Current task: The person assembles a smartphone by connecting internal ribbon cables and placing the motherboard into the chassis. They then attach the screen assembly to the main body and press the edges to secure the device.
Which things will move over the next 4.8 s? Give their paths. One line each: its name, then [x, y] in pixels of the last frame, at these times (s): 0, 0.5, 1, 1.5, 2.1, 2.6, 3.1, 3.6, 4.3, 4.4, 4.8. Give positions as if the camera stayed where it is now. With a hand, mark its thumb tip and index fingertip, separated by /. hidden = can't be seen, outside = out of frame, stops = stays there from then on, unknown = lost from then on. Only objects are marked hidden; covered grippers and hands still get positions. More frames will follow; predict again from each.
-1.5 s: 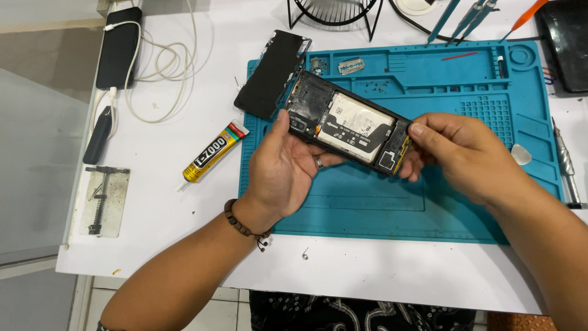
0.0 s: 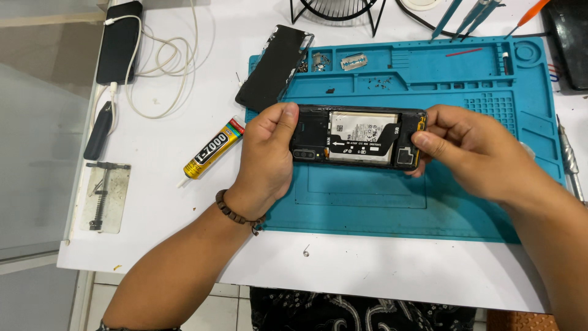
black smartphone with exposed battery: [354, 137] [383, 130] [381, 141] [380, 146] [383, 148] [382, 154] [378, 153] [369, 152] [365, 150] [364, 151] [364, 146]
left hand: [293, 106]/[305, 127] [334, 157]/[348, 129] [336, 149]/[344, 138] [344, 153]/[347, 142] [363, 161]/[366, 140] [371, 146]/[377, 157] [372, 150]/[372, 155] [347, 150]/[343, 148] [343, 150]/[341, 147] [341, 149]/[338, 153] [340, 147]/[338, 141]
right hand: [417, 138]/[413, 146] [449, 116]/[441, 133] [463, 127]/[421, 105] [417, 159]/[405, 136] [405, 158]/[391, 143] [387, 156]/[385, 149] [381, 156]/[384, 153] [383, 155]/[385, 148] [388, 152]/[387, 147] [384, 155]/[385, 149] [391, 150]/[391, 145]

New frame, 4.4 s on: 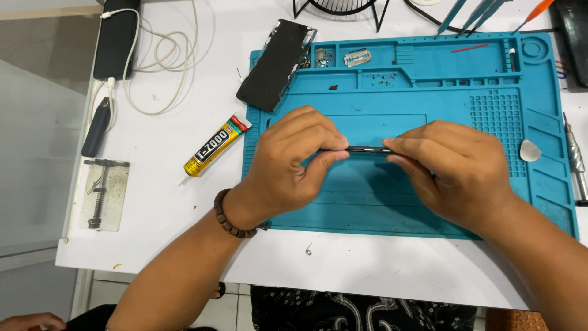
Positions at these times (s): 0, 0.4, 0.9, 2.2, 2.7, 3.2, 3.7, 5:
black smartphone with exposed battery: [368, 150] [369, 145] [382, 146] [377, 154] [374, 169] [376, 170] stops
left hand: [345, 148]/[342, 152] [344, 146]/[342, 140] [351, 145]/[339, 140] [366, 158]/[362, 158] [362, 170]/[360, 164] [367, 167]/[358, 167] [371, 167]/[365, 164] [372, 168]/[367, 167]
right hand: [389, 154]/[390, 148] [396, 149]/[395, 144] [410, 147]/[407, 137] [423, 158]/[421, 117] [387, 175]/[379, 164] [383, 175]/[380, 163] stops

